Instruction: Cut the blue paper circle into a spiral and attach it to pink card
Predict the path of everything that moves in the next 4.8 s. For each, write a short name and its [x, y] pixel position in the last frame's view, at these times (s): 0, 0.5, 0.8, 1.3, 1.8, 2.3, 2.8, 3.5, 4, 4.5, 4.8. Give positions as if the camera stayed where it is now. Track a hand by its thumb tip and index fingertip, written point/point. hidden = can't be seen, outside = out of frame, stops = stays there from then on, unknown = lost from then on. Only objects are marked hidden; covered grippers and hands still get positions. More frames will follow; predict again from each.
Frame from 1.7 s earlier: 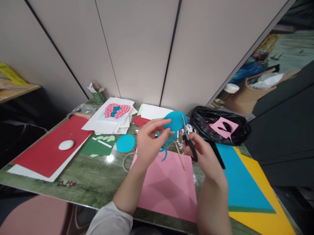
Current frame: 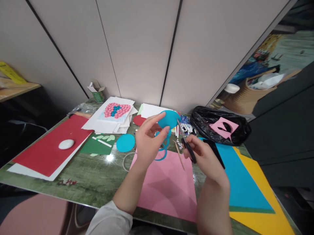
left hand: [169, 128]/[164, 113] [172, 131]/[171, 117] [171, 130]/[172, 122] [169, 128]/[171, 123] [166, 126]/[167, 118] [169, 128]/[166, 115] [171, 130]/[171, 118] [169, 129]/[171, 122] [170, 129]/[169, 117] [169, 128]/[166, 116] [172, 131]/[172, 118]

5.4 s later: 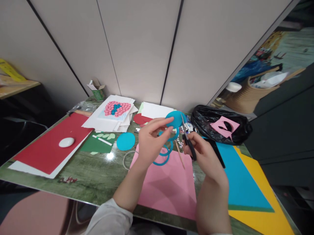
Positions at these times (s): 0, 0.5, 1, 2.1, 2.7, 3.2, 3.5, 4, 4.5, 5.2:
left hand: [172, 128]/[173, 119] [172, 128]/[171, 115] [171, 128]/[168, 114] [172, 128]/[170, 116] [170, 126]/[165, 112] [168, 125]/[164, 111] [166, 124]/[163, 113] [168, 126]/[167, 115] [168, 125]/[168, 115] [166, 123]/[170, 115]

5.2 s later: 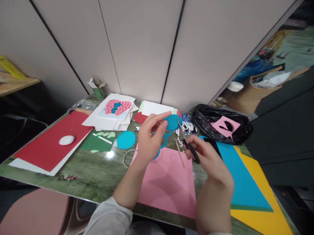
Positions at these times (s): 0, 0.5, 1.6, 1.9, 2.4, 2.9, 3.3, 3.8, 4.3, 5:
left hand: [167, 122]/[171, 113] [171, 125]/[168, 111] [171, 125]/[172, 112] [170, 125]/[171, 113] [165, 123]/[166, 112] [168, 124]/[166, 112] [172, 126]/[171, 115] [170, 126]/[173, 115] [169, 126]/[175, 116] [172, 126]/[172, 114]

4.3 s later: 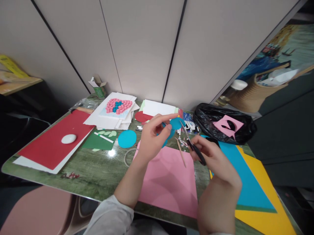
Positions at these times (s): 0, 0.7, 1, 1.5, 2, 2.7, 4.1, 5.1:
left hand: [170, 125]/[177, 115] [173, 126]/[174, 113] [173, 125]/[174, 115] [172, 126]/[173, 115] [172, 126]/[175, 114] [170, 129]/[181, 119] [172, 125]/[176, 114] [172, 127]/[183, 120]
right hand: [188, 151]/[193, 152] [190, 151]/[194, 152] [188, 151]/[191, 151] [182, 147]/[185, 146] [183, 149]/[187, 148] [189, 153]/[194, 154] [183, 146]/[187, 147] [191, 153]/[196, 156]

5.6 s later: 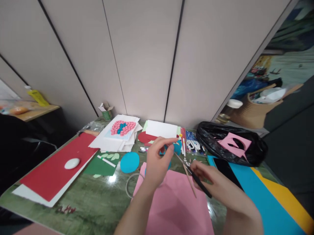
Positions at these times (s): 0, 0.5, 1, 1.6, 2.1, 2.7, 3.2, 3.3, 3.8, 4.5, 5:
blue paper circle cut as a spiral: [176, 148] [172, 160] [169, 187] [165, 195] [165, 197] [158, 188] [159, 180] [160, 180] [164, 181] [173, 170] [169, 174]
black-handled scissors: [191, 173] [214, 186] [217, 203] [219, 206] stops
left hand: [173, 145]/[178, 140] [173, 147]/[171, 141] [168, 188]/[165, 177] [179, 213]/[180, 205] [179, 216]/[176, 208] [160, 203]/[160, 190] [161, 189]/[160, 176] [162, 189]/[162, 178] [159, 180]/[159, 172] [173, 173]/[169, 167] [170, 184]/[176, 182]
right hand: [195, 181]/[196, 181] [215, 192]/[217, 195] [218, 212]/[227, 204] [186, 213]/[186, 199] [191, 213]/[189, 210] [174, 200]/[173, 197] [170, 194]/[179, 176] [165, 193]/[171, 176] [165, 191]/[170, 186] [175, 177]/[177, 172] [179, 175]/[174, 176]

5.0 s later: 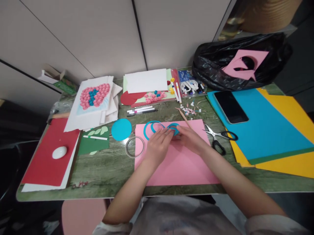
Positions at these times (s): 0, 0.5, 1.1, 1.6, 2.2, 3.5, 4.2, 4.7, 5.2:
blue paper circle cut as a spiral: [164, 129] [166, 130] [172, 134] [165, 132] [165, 138] [169, 149] [176, 143] [179, 144] [176, 142]
left hand: [169, 137]/[174, 133] [149, 123]/[147, 121] [166, 130]/[163, 122] [168, 132]/[163, 121] unknown
right hand: [176, 127]/[170, 129] [179, 127]/[175, 122] [184, 131]/[178, 120] [174, 127]/[173, 116] [175, 131]/[170, 132] [174, 149]/[176, 146] [181, 144]/[181, 139] [183, 142]/[180, 137] [181, 142]/[179, 134]

